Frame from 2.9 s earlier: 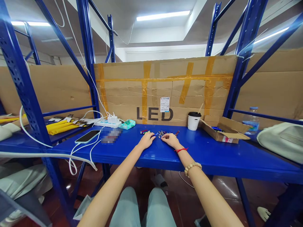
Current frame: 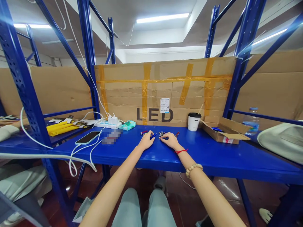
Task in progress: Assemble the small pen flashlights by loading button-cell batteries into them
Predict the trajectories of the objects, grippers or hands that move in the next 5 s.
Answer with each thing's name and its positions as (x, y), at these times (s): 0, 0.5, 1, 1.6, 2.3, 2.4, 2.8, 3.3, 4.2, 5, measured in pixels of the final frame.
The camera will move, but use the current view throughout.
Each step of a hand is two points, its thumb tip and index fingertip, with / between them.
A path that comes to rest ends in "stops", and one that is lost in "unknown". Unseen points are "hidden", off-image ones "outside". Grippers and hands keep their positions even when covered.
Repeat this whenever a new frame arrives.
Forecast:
right hand: (161, 139)/(160, 138) (159, 140)/(159, 139) (162, 138)/(158, 138) (163, 139)/(157, 139) (158, 141)/(158, 141) (159, 140)/(158, 140) (159, 140)/(159, 140) (159, 137)/(158, 138) (157, 137)/(157, 136) (164, 132)/(164, 132)

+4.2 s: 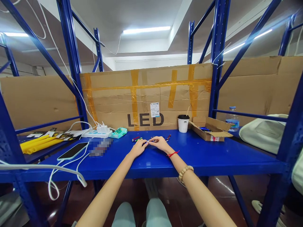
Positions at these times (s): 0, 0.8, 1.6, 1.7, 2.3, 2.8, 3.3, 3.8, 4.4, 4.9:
left hand: (148, 143)/(149, 143) (147, 143)/(146, 144) (147, 140)/(146, 147) (147, 140)/(146, 147) (148, 142)/(144, 149) (149, 142)/(146, 149) (149, 142)/(146, 150) (149, 142)/(146, 150) (148, 142)/(146, 149) (148, 143)/(149, 144)
right hand: (148, 143)/(148, 142) (155, 137)/(156, 137) (156, 141)/(156, 142) (155, 141)/(156, 142) (154, 142)/(154, 142) (154, 142)/(155, 142) (154, 142)/(155, 143) (154, 143)/(154, 143) (154, 143)/(155, 144) (151, 141)/(149, 141)

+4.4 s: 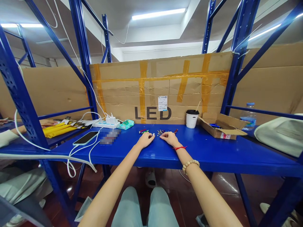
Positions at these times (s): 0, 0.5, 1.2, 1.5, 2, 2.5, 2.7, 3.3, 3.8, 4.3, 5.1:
left hand: (155, 135)/(153, 141) (155, 135)/(156, 136) (154, 133)/(155, 137) (152, 133)/(154, 134) (153, 134)/(154, 135) stops
right hand: (160, 136)/(161, 137) (157, 134)/(156, 134) (162, 128)/(161, 130) (168, 129)/(166, 129) (161, 136)/(161, 134) (162, 136)/(160, 134) (162, 136)/(161, 135) (161, 135)/(162, 132) (161, 136)/(162, 134) (160, 136)/(161, 135) (162, 134)/(163, 135)

